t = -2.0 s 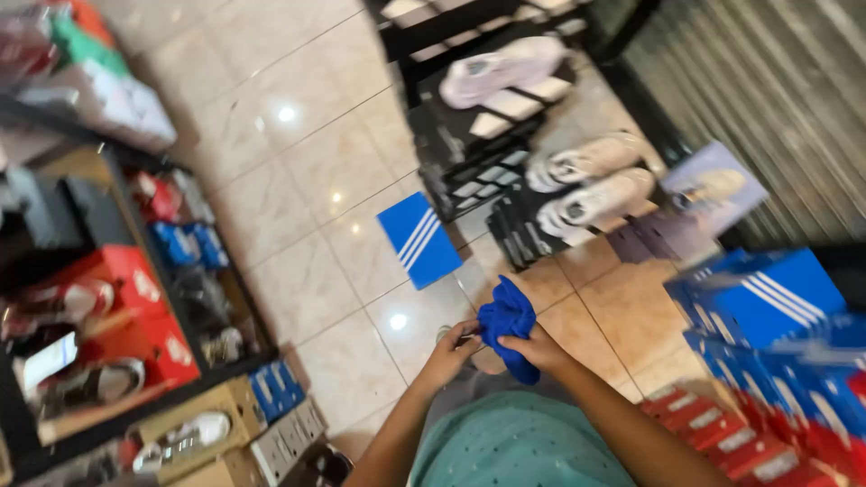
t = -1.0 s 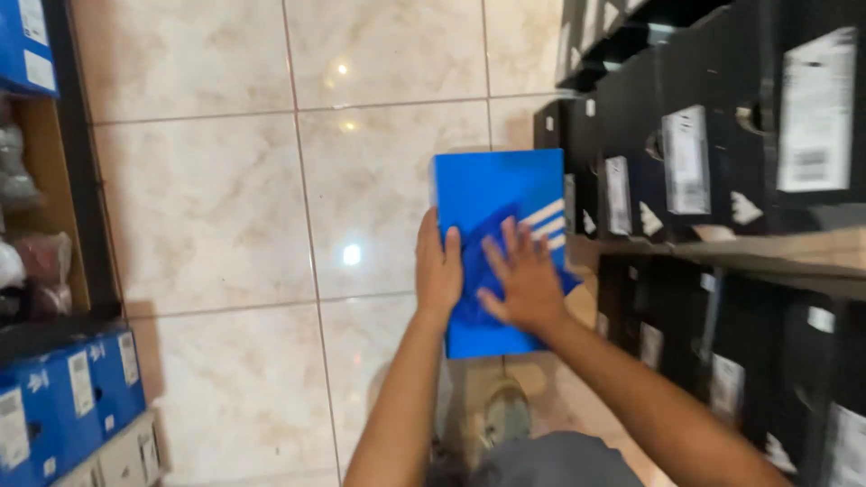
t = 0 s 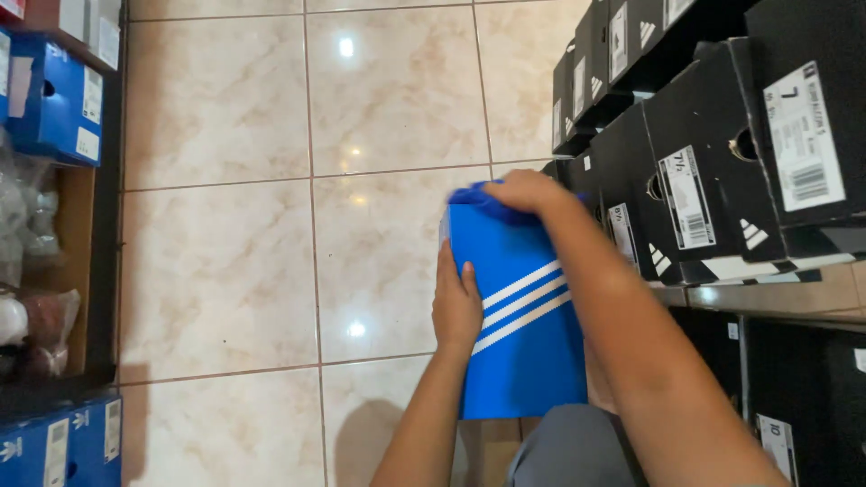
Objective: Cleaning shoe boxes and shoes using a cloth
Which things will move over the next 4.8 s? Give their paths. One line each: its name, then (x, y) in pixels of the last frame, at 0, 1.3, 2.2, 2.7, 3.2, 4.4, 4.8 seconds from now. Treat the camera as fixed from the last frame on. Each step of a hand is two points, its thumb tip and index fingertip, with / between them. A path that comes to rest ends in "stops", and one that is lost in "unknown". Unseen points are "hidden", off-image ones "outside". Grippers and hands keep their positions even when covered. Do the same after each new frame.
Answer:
blue cloth: (490, 202) (517, 247) (497, 288) (542, 231) (564, 232) (566, 291) (571, 403)
left hand: (466, 263)/(446, 244) (456, 263)/(449, 238) (453, 266)/(446, 242) (479, 272)/(436, 249) (490, 279)/(447, 254) stops
right hand: (480, 189)/(508, 191) (521, 283)/(520, 251) (494, 328)/(492, 291) (523, 231)/(542, 219) (565, 222)/(571, 237) (564, 276)/(554, 280) (611, 404)/(585, 384)

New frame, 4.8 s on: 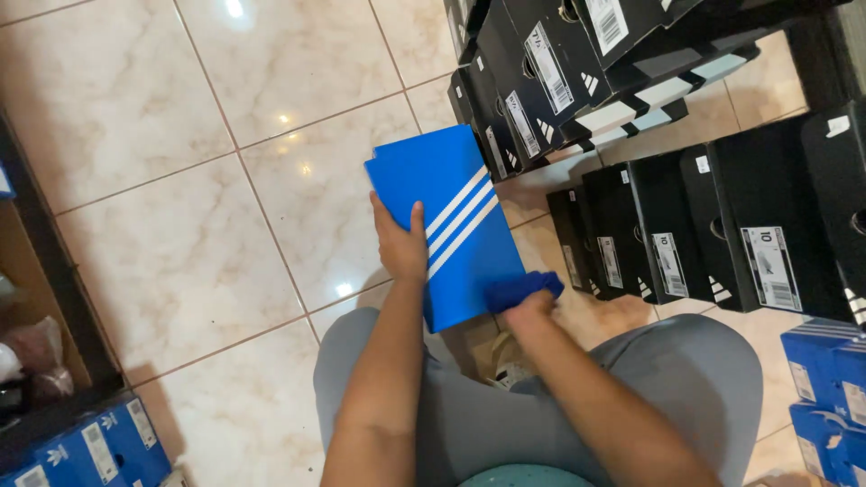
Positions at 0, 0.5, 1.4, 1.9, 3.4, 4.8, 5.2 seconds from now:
blue cloth: (522, 291) (486, 303) (445, 251) (380, 200) (384, 202) (521, 246) (392, 319)
blue shoe box with white stripes: (447, 230) (446, 227) (434, 224) (439, 218) (444, 227) (460, 226) (424, 262)
left hand: (416, 203)/(371, 195) (414, 202)/(368, 195) (397, 206)/(363, 175) (396, 195)/(355, 188) (365, 180)/(358, 195) (425, 258)/(391, 238) (325, 240)/(294, 199)
right hand: (553, 280)/(531, 271) (499, 295)/(476, 295) (474, 235)/(479, 197) (457, 227)/(494, 190) (466, 232)/(497, 196) (508, 212)/(523, 197) (393, 329)/(370, 290)

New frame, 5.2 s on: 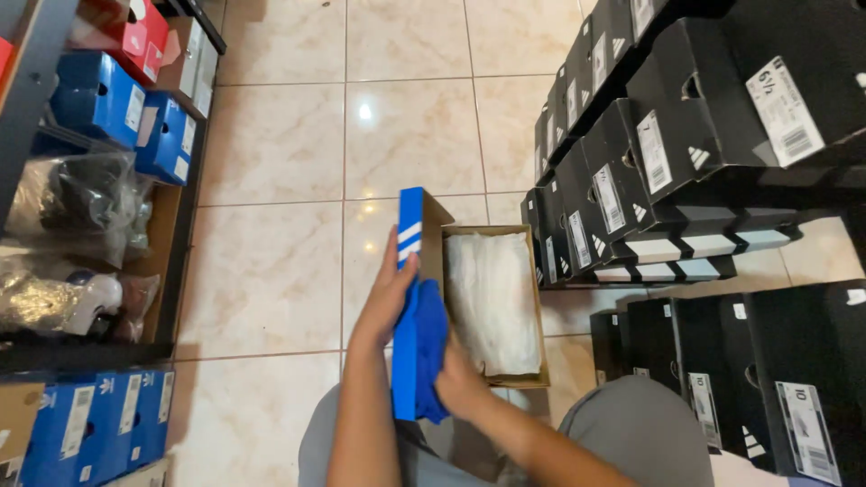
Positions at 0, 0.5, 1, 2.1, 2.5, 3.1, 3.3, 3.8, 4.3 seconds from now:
blue cloth: (430, 349) (390, 299) (430, 264) (418, 357) (403, 299) (432, 263) (399, 324) (648, 340) (540, 356)
blue shoe box with white stripes: (474, 304) (436, 296) (433, 297) (428, 291) (429, 290) (433, 287) (439, 290) (493, 290) (496, 299)
left hand: (413, 257)/(399, 229) (362, 258)/(349, 232) (365, 257)/(353, 232) (354, 255)/(344, 231) (358, 253)/(346, 229) (361, 249)/(348, 226) (361, 252)/(348, 229) (466, 272)/(442, 245) (482, 282)/(442, 282)
right hand: (428, 358)/(421, 319) (388, 304)/(391, 249) (430, 257)/(440, 221) (421, 377)/(404, 339) (399, 300)/(398, 246) (431, 259)/(431, 222) (400, 322)/(393, 288) (577, 320)/(567, 308) (515, 327)/(526, 310)

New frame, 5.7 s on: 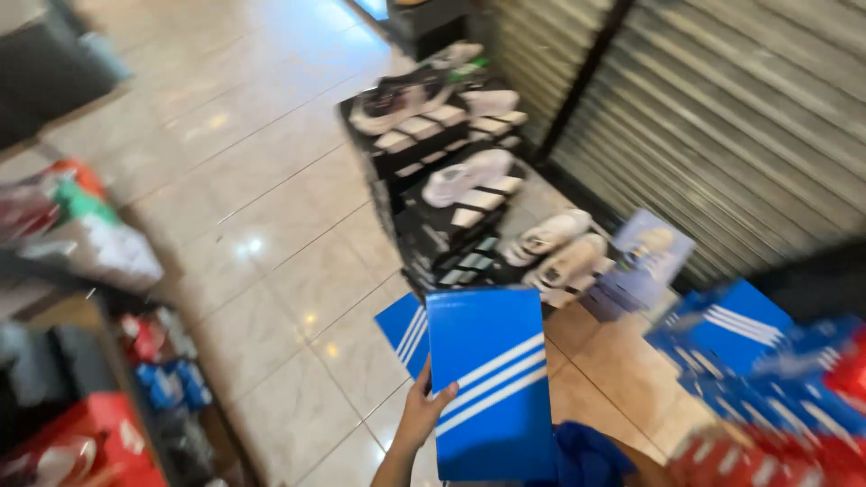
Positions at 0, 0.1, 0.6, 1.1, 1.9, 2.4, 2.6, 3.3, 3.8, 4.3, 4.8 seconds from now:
blue cloth: (590, 455) outside outside (784, 439) (705, 385) (717, 369) (727, 365) (731, 375) (783, 334) (651, 379) (533, 394)
blue shoe box with white stripes: (490, 383) (516, 371) (713, 373) (789, 359) (726, 334) (736, 333) stops
left hand: (458, 384)/(434, 356) (492, 369)/(468, 338) (741, 361)/(708, 325) (797, 360)/(769, 334) (720, 309)/(698, 307) (699, 311)/(683, 323) (691, 318)/(676, 332) (682, 316)/(664, 325) (674, 359)/(670, 356) (558, 401)/(556, 397) (433, 425)/(431, 423)
right hand: outside/(574, 449) (599, 485)/(575, 449) (754, 462)/(724, 455) (819, 421)/(791, 419) (731, 388)/(721, 385) (742, 374)/(725, 371) (753, 369)/(735, 367) (822, 421)/(803, 418) outside/(859, 288) (702, 340)/(686, 334) (523, 363)/(519, 361)

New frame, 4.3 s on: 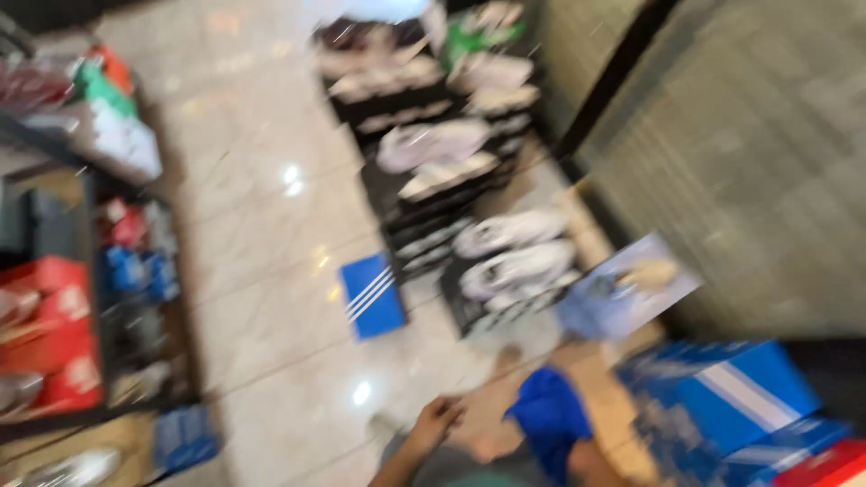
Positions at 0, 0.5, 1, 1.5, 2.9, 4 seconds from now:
blue cloth: (548, 417) (435, 388) (390, 311) (368, 291) (338, 287) (362, 265)
blue shoe box with white stripes: (372, 295) (372, 295) (372, 295) (384, 293) (355, 284) (353, 285)
left hand: (455, 404)/(459, 400) (331, 385)/(334, 383) (334, 343)/(334, 342) (359, 260)/(357, 257) (310, 265)/(304, 261) (317, 265)/(321, 269)
right hand: (620, 394)/(608, 381) (438, 354)/(437, 351) (392, 312)/(398, 301) (360, 304)/(358, 288) (338, 299)/(330, 286) (357, 264)/(359, 259)

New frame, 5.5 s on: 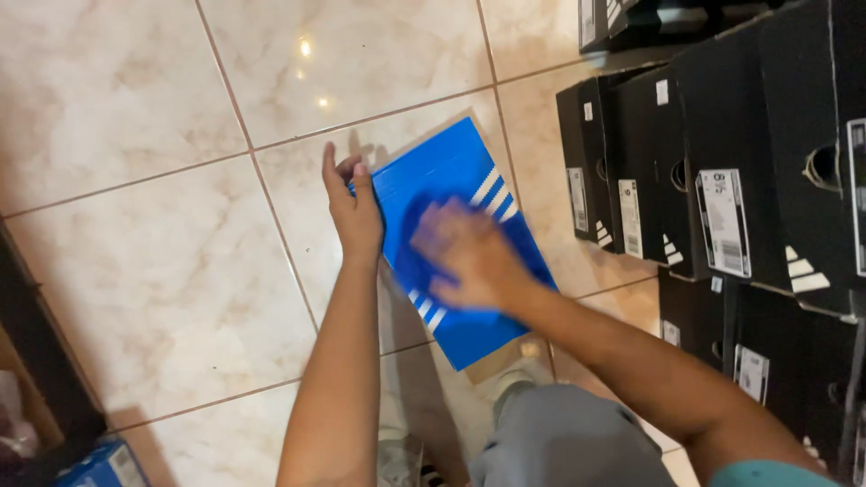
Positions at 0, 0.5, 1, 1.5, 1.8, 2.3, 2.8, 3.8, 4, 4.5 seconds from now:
blue cloth: (436, 250) (498, 317) (484, 343) (550, 317) (507, 386) (473, 267) (482, 169) (454, 320) (418, 217) (453, 309)
blue shoe box with white stripes: (460, 243) (458, 246) (467, 241) (469, 238) (469, 240) (464, 240) (462, 257) (469, 219) (477, 237) (470, 232)
left hand: (363, 168)/(341, 152) (365, 170)/(336, 148) (382, 164)/(379, 172) (374, 164)/(373, 175) (371, 161)/(371, 176) (359, 168)/(338, 139) (486, 190)/(476, 139) (456, 342)/(459, 342) (416, 239)/(410, 242) (448, 326)/(436, 331)
right hand: (429, 277)/(424, 226) (476, 345)/(455, 301) (473, 377)/(449, 340) (541, 328)/(549, 320) (526, 360)/(514, 368) (524, 310)/(521, 246) (501, 309)/(531, 244) (513, 297)/(540, 241) (501, 296)/(542, 242) (513, 300)/(543, 240)

